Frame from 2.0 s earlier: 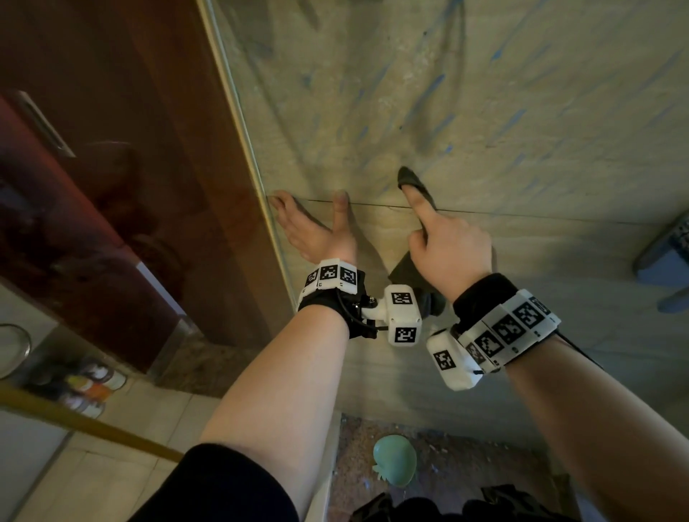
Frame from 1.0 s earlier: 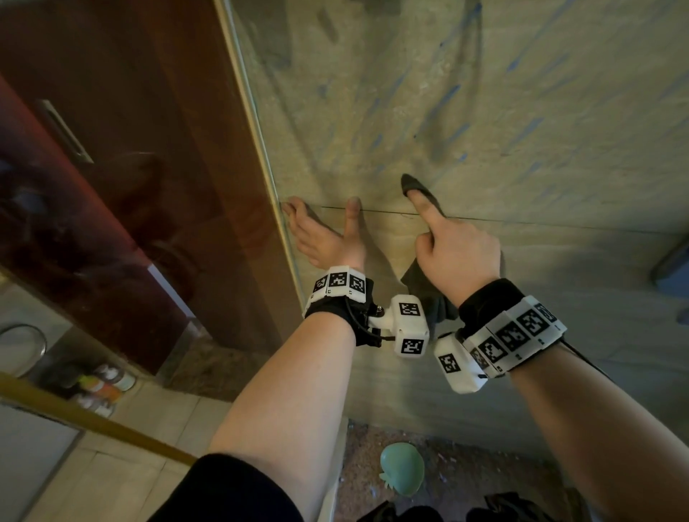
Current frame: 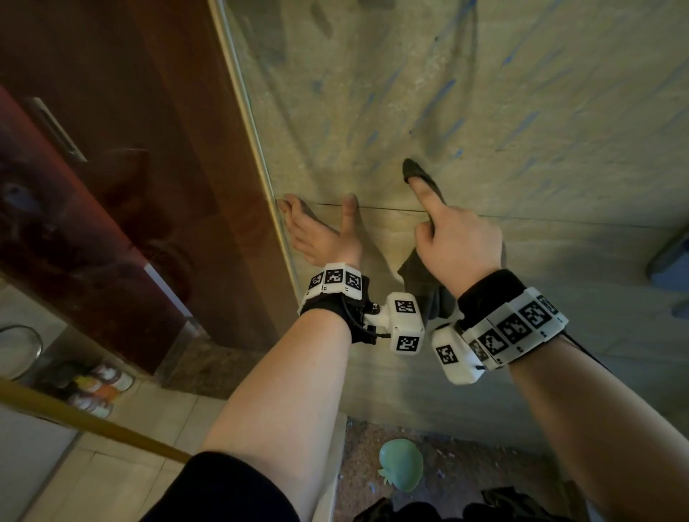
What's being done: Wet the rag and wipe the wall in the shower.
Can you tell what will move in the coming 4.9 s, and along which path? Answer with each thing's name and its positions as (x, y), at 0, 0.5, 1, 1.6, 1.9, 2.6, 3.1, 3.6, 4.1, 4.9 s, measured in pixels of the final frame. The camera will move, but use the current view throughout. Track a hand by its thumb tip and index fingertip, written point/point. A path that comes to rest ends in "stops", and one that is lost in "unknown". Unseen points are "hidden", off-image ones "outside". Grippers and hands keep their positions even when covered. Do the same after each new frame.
dark green rag: (419, 276) (403, 286) (389, 285) (382, 285) (392, 285) (394, 291) (376, 294) (387, 282) (386, 286) (389, 307)
left hand: (353, 193)/(293, 198) (351, 195)/(294, 200) (351, 194)/(293, 199) (351, 194)/(292, 198) (352, 194)/(294, 199) (349, 215)/(289, 196) (343, 210)/(281, 179) (347, 212)/(286, 183) stops
right hand: (424, 221)/(412, 170) (405, 248)/(390, 203) (393, 243)/(371, 198) (388, 243)/(375, 198) (397, 242)/(375, 196) (394, 236)/(385, 186) (372, 239)/(347, 196) (390, 223)/(371, 175) (388, 227)/(363, 181) (381, 247)/(358, 204)

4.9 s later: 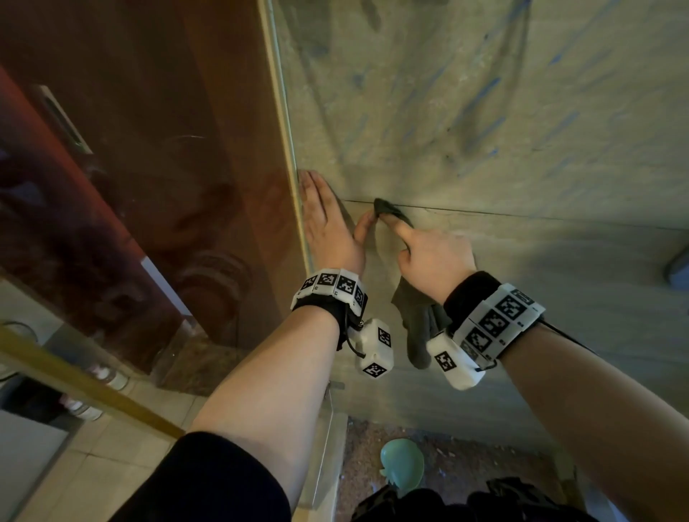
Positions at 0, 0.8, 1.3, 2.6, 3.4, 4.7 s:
dark green rag: (415, 305) (409, 292) (409, 270) (399, 269) (404, 266) (389, 249)
right hand: (408, 245)/(384, 201) (410, 234)/(393, 189) (411, 206)/(389, 155) (382, 199)/(352, 157) (401, 200)/(372, 149) (379, 178)/(345, 127)

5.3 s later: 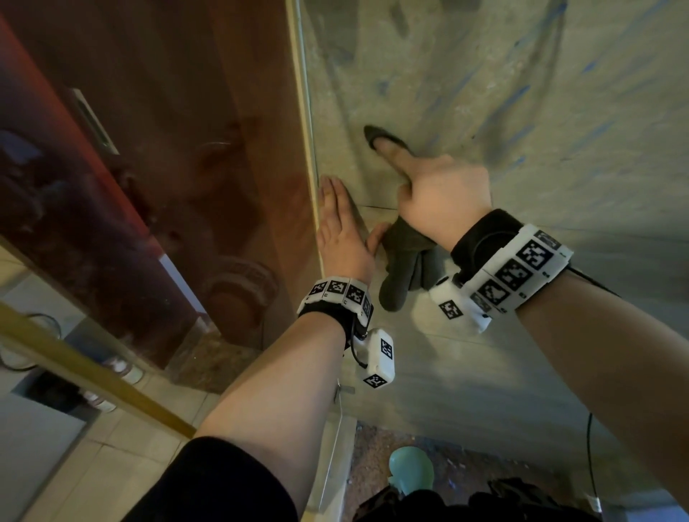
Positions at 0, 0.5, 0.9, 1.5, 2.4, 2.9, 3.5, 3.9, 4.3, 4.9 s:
dark green rag: (406, 250) (406, 273) (414, 249) (413, 246) (486, 282) (450, 268) (428, 261) (388, 244) (326, 142) (329, 132)
left hand: (385, 219)/(333, 182) (384, 221)/(333, 183) (387, 220)/(334, 182) (373, 188)/(379, 184) (463, 189)/(454, 189) (438, 191)/(440, 172) (409, 172)/(446, 166) (373, 161)/(380, 166) (339, 151)/(329, 129) (344, 167)/(335, 127)
right hand: (404, 183)/(372, 128) (392, 211)/(370, 159) (416, 180)/(394, 120) (417, 181)/(406, 154) (536, 193)/(517, 191) (490, 166)/(497, 164) (447, 174)/(450, 157) (428, 252)/(404, 234) (421, 243)/(397, 217) (423, 238)/(400, 210)

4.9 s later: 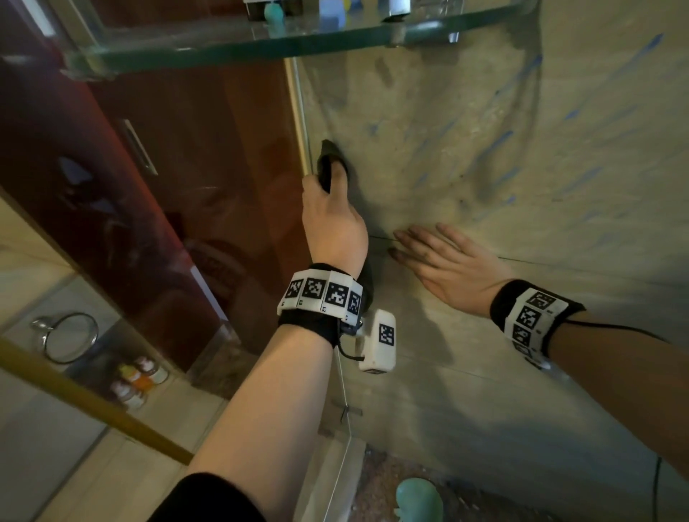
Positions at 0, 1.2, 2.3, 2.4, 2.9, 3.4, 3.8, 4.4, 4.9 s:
dark green rag: (327, 167) (377, 269) (364, 267) (365, 266) (367, 244) (361, 237) (379, 243) (363, 226) (389, 266)
left hand: (340, 199)/(334, 162) (358, 199)/(354, 154) (340, 193)/(327, 156) (338, 189)/(321, 152) (340, 163)/(333, 120) (345, 152)/(344, 103) (357, 163)/(354, 115) (339, 140)/(336, 86) (369, 183)/(362, 134)
right hand: (420, 268)/(396, 241) (419, 268)/(398, 241) (458, 286)/(427, 259) (454, 288)/(425, 260) stops

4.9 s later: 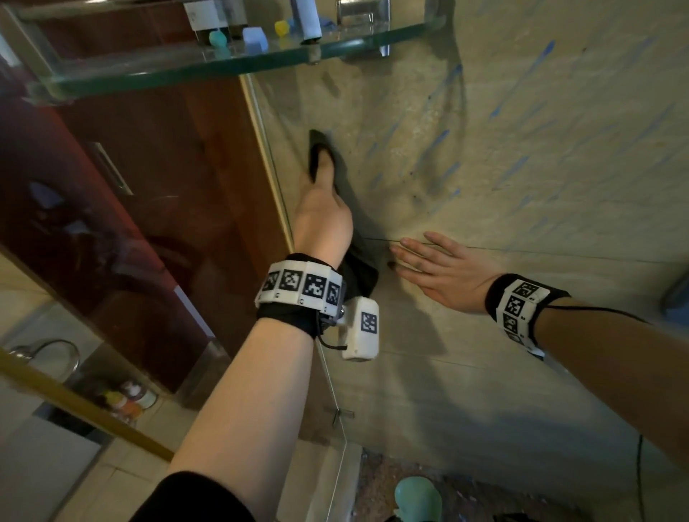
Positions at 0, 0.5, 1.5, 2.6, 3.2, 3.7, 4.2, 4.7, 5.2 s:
dark green rag: (355, 262) (347, 254) (352, 232) (380, 111) (377, 265) (360, 267) (359, 260) (372, 265) (377, 283)
left hand: (329, 186)/(319, 141) (321, 174)/(310, 133) (326, 146)/(318, 100) (380, 167)/(381, 102) (361, 184)/(373, 137) (343, 185)/(352, 145) (336, 190)/(335, 143) (353, 192)/(355, 147) (359, 209)/(360, 167)

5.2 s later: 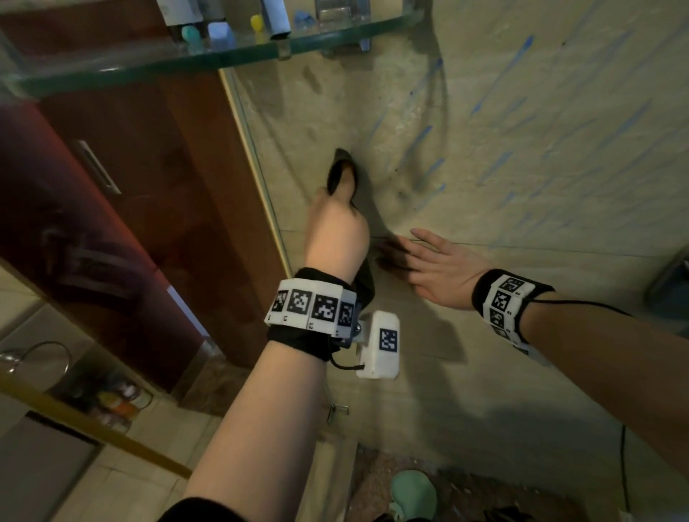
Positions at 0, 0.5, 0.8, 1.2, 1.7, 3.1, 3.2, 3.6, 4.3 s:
dark green rag: (364, 280) (361, 270) (357, 269) (361, 281) (368, 293) (366, 291) (371, 303) (377, 275) (359, 243)
left hand: (345, 206)/(346, 163) (347, 198)/(352, 158) (329, 192)/(329, 154) (334, 210)/(336, 171) (344, 221)/(344, 182) (347, 221)/(345, 184) (356, 236)/(354, 199) (359, 202)/(358, 163) (354, 187)/(362, 153)
right hand: (409, 274)/(382, 251) (408, 272)/(382, 251) (407, 274)/(389, 254) (408, 276)/(398, 260) (407, 275)/(392, 255) (407, 276)/(388, 253) (409, 275)/(390, 250) (410, 277)/(387, 255) (400, 249)/(385, 222)

